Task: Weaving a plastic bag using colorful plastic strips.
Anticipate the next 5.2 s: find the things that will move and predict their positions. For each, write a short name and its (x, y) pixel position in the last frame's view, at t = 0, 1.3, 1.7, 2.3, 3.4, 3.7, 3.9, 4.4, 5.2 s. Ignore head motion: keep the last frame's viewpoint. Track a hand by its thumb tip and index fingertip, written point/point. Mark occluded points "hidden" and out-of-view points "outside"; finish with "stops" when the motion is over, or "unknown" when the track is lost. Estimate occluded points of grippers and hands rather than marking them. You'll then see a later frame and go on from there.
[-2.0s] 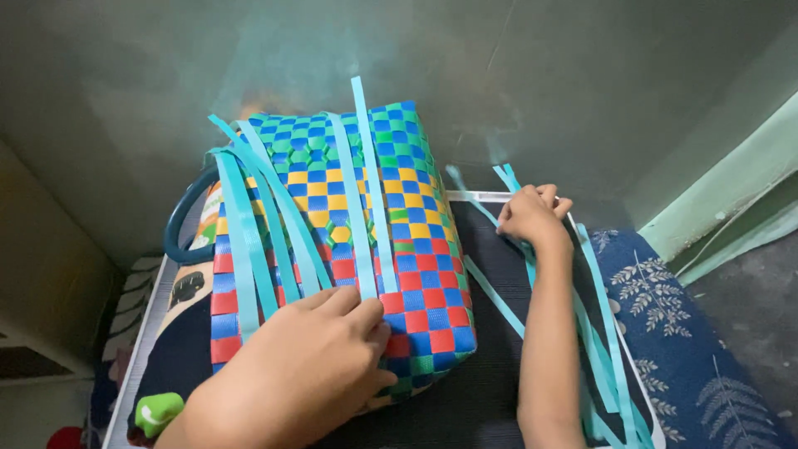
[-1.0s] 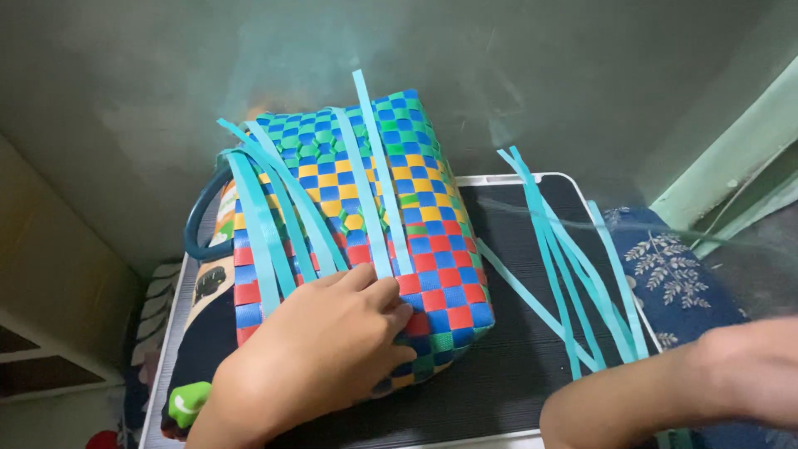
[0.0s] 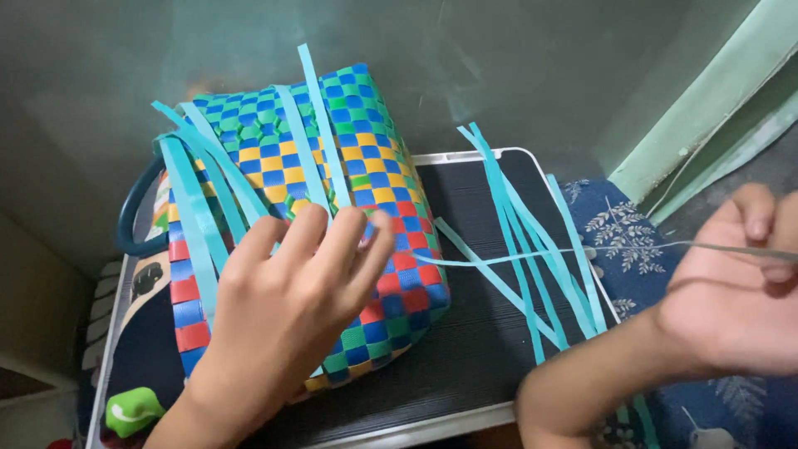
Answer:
light blue plastic strip: (623, 247) (616, 358) (516, 390) (442, 358) (487, 349) (487, 355) (470, 359) (445, 353) (463, 311)
left hand: (345, 234)/(357, 229) (396, 272)/(395, 264) (443, 291)/(405, 293) (296, 246)/(269, 276) (339, 286)/(324, 274) (341, 284)/(335, 268) (339, 285)/(333, 267) (339, 288)/(340, 268) (340, 284)/(343, 261)
right hand: outside outside/(792, 289) (631, 353)/(704, 316) (389, 281)/(315, 251) (434, 300)/(401, 274) (419, 269)/(386, 249) (406, 273)/(389, 262) (417, 295)/(427, 285) (421, 231)/(427, 234)

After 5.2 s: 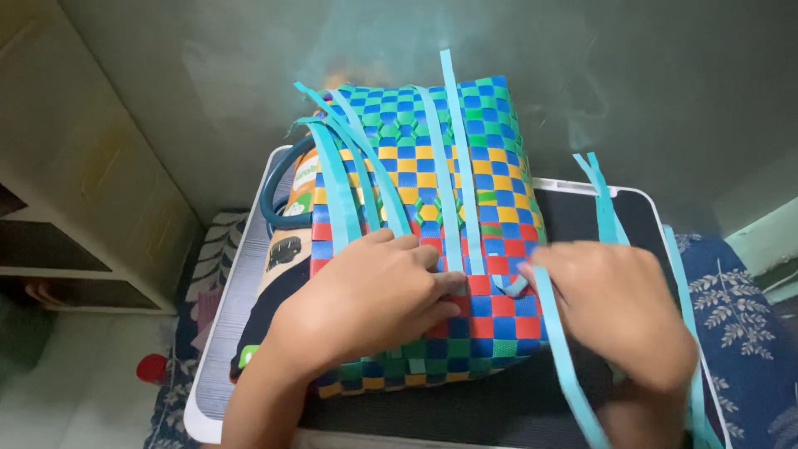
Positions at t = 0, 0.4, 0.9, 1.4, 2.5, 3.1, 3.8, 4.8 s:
light blue plastic strip: (564, 362) (479, 433) (477, 446) (506, 407) (537, 380) (508, 356) (467, 332) (487, 311)
left hand: (454, 307)/(455, 284) (447, 315)/(449, 289) (444, 319)/(496, 287) (458, 296)/(506, 255) (483, 359)/(517, 291) (430, 446)/(487, 410) (443, 321)/(428, 260) (461, 368)/(462, 315)
right hand: (534, 270)/(535, 273) (499, 358)/(509, 348) (622, 383)/(636, 368) (602, 338)/(603, 318) (533, 339)/(518, 294) (515, 343)/(510, 313) (470, 344)/(482, 282) (489, 333)/(507, 298)

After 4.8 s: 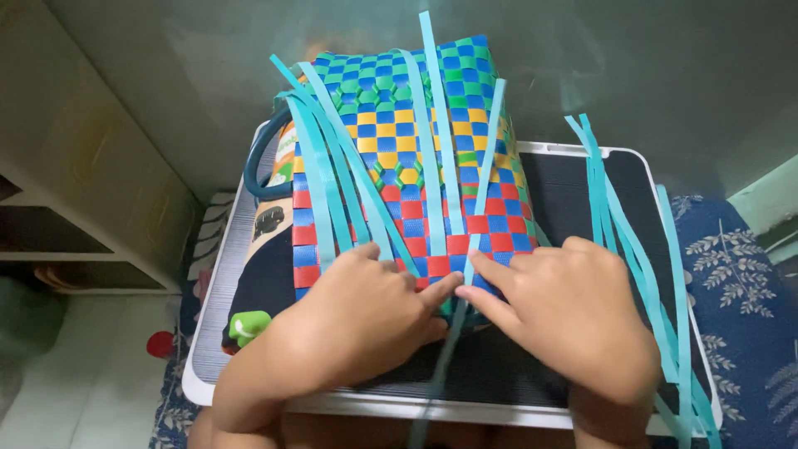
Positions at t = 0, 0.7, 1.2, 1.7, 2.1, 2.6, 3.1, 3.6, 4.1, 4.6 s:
light blue plastic strip: (469, 268) (479, 263) (473, 263) (474, 263) (479, 259) (484, 254) (479, 251) (485, 250) (485, 246) (479, 237)
right hand: (471, 289)/(490, 256) (475, 280)/(494, 232) (480, 281)/(500, 249) (482, 283)/(494, 247) (492, 298)/(505, 258) (492, 299)/(489, 272) (489, 303)/(488, 269) (500, 273)/(504, 247) (484, 288)/(493, 259) (478, 271)/(493, 226)

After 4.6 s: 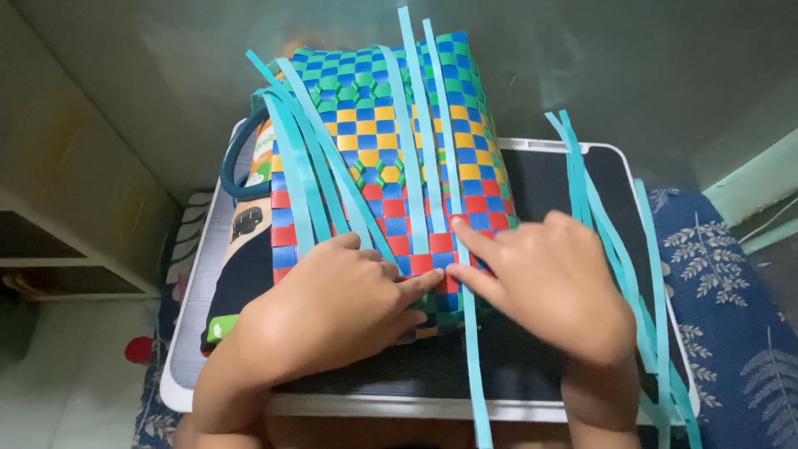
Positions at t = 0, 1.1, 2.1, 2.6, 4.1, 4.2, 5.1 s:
light blue plastic strip: (459, 231) (475, 206) (444, 178) (440, 147) (432, 150) (429, 152) (454, 129)
left hand: (417, 315)/(427, 272) (398, 299)/(413, 269) (395, 286)/(404, 247) (396, 291)/(399, 258) (393, 283)/(398, 241) stops
right hand: (458, 265)/(473, 219) (461, 281)/(479, 241) (448, 254)/(443, 204) (438, 158)/(435, 137) (484, 312)/(479, 355) (480, 310)/(473, 353) (464, 249)/(480, 285)

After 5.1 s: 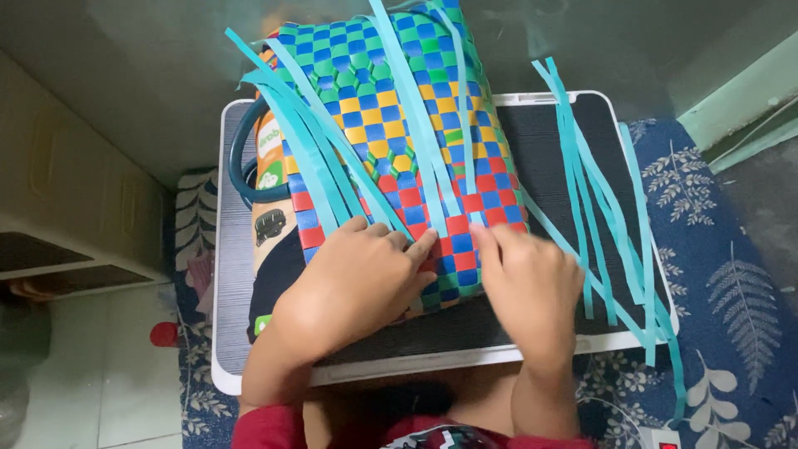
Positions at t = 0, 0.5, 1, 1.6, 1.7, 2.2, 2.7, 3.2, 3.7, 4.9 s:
light blue plastic strip: (464, 112) (445, 102) (455, 101) (457, 82) (461, 81) (453, 80) (456, 140) (445, 93) stops
light blue plastic strip: (589, 277) (589, 277) (589, 277) (589, 277) (589, 277) (589, 277) (589, 277) (589, 277) (588, 284) (708, 180)
left hand: (428, 272)/(423, 229) (426, 279)/(423, 229) (425, 278)/(423, 230) (421, 276)/(422, 230) (418, 277)/(421, 230) (423, 277)/(422, 234) (429, 277)/(424, 224) (434, 279)/(422, 226) (433, 289)/(424, 230) (482, 262)/(494, 180)
right hand: (483, 228)/(500, 259) (490, 242)/(497, 244) (493, 213)/(498, 215) (490, 216)/(497, 227) (496, 207)/(495, 217) (544, 214)/(550, 215) (407, 55)/outside (543, 24)/(512, 2) (525, 186)/(528, 182) (778, 225)/(780, 202)

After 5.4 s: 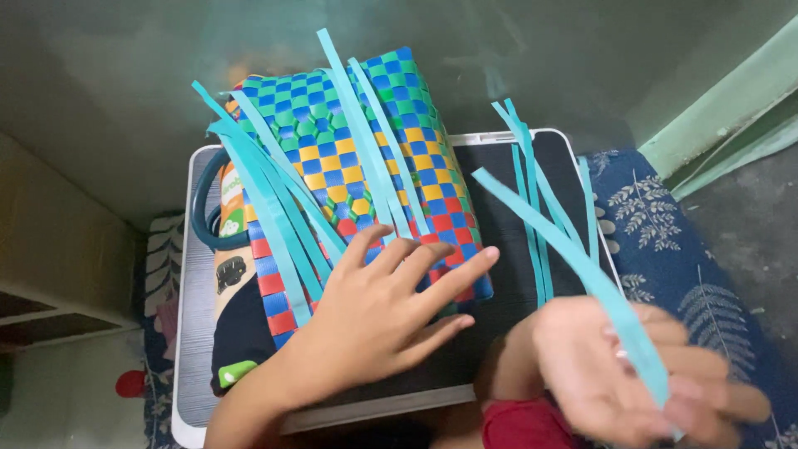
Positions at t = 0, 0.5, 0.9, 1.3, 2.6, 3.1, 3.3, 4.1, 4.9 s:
light blue plastic strip: (617, 312) (473, 328) (423, 270) (413, 267) (426, 281) (425, 266) (437, 272) (412, 278) (361, 278)
left hand: (468, 315)/(488, 244) (452, 299)/(461, 284) (411, 277)/(412, 274) (406, 270)/(400, 265) (422, 292)/(431, 287) (419, 274)/(422, 265) (432, 279)/(439, 273) (426, 275)/(430, 260) (389, 275)/(406, 268)
right hand: (681, 433)/(686, 395) (521, 373)/(533, 419) (434, 266)/(460, 248) (425, 263)/(443, 256) (459, 279)/(476, 269) (473, 249)/(479, 231) (462, 250)/(471, 232) (444, 272)/(460, 254) (413, 284)/(418, 279)

